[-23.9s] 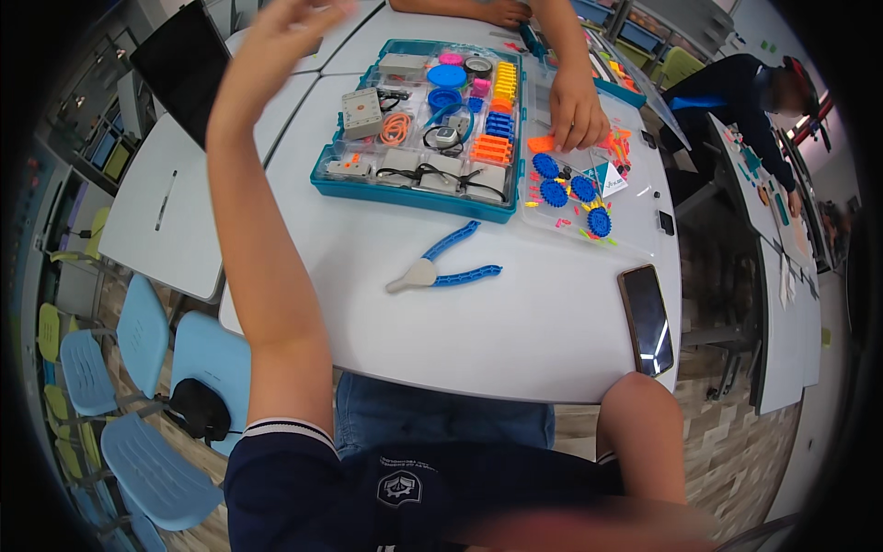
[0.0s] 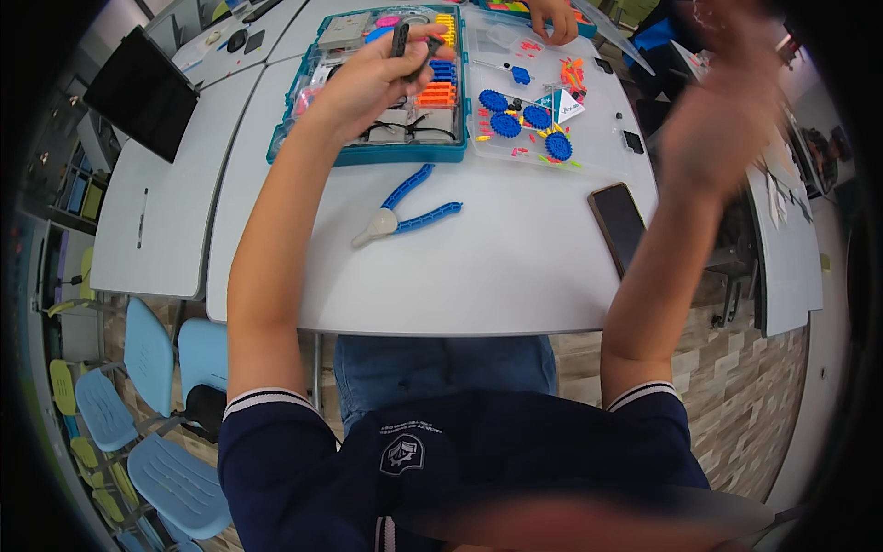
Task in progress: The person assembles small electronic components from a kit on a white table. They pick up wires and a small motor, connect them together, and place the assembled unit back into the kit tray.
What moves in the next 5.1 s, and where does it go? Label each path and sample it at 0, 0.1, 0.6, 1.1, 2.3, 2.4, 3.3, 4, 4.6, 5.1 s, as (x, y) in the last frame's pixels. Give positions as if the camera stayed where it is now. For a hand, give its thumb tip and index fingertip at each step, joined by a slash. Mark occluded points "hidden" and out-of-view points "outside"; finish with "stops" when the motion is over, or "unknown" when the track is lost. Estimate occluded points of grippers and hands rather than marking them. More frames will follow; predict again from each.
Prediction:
dark gray plastic beam: (400, 40) (407, 67) (397, 99) (411, 120) (426, 102) (429, 103) (456, 124) (452, 128) (299, 27) (335, 42)
dark gray beam with orange tip: (425, 58) (440, 95) (447, 130) (462, 166) (459, 130) (463, 127) (466, 124) (460, 128) (303, 28) (338, 40)
left hand: (429, 46)/(444, 33) (437, 65)/(459, 62) (412, 85)/(462, 105) (375, 74)/(446, 70) (437, 115)/(448, 107) (439, 120)/(450, 106) (464, 144)/(461, 129) (464, 137)/(459, 136) (309, 32)/(295, 33) (327, 44)/(333, 34)

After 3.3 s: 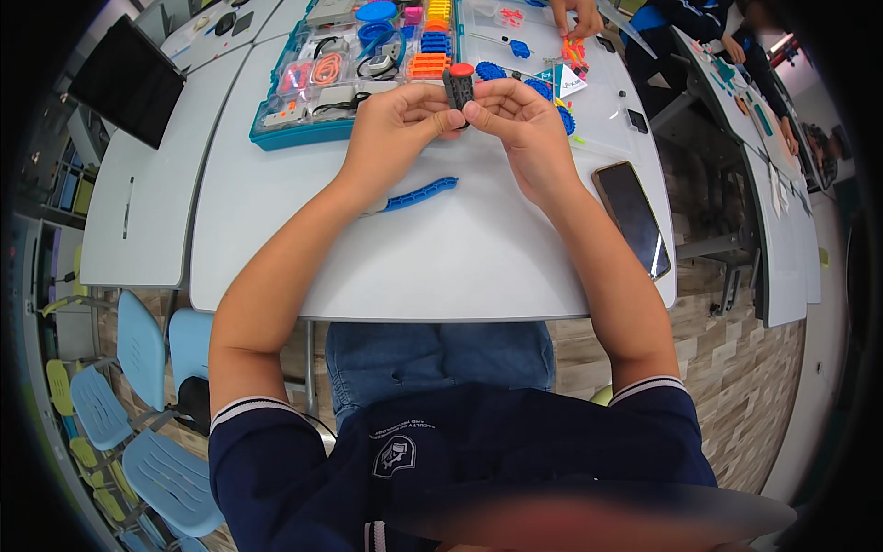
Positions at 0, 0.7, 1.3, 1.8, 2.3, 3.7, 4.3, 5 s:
dark gray plastic beam: (453, 94) (449, 99) (287, 3) (326, 19) hidden hidden hidden hidden
dark gray beam with orange tip: (464, 94) (457, 98) (291, 4) (329, 17) hidden hidden hidden hidden
left hand: (462, 115)/(459, 100) (462, 107)/(457, 108) (297, 7)/(283, 10) (318, 22)/(324, 11) (320, 37)/(328, 23) (323, 41)/(334, 22) (331, 36)/(328, 35) (314, 29)/(306, 25)
right hand: (470, 106)/(470, 94) (467, 109)/(464, 106) (429, 157)/(432, 151) (427, 160)/(430, 156) stops

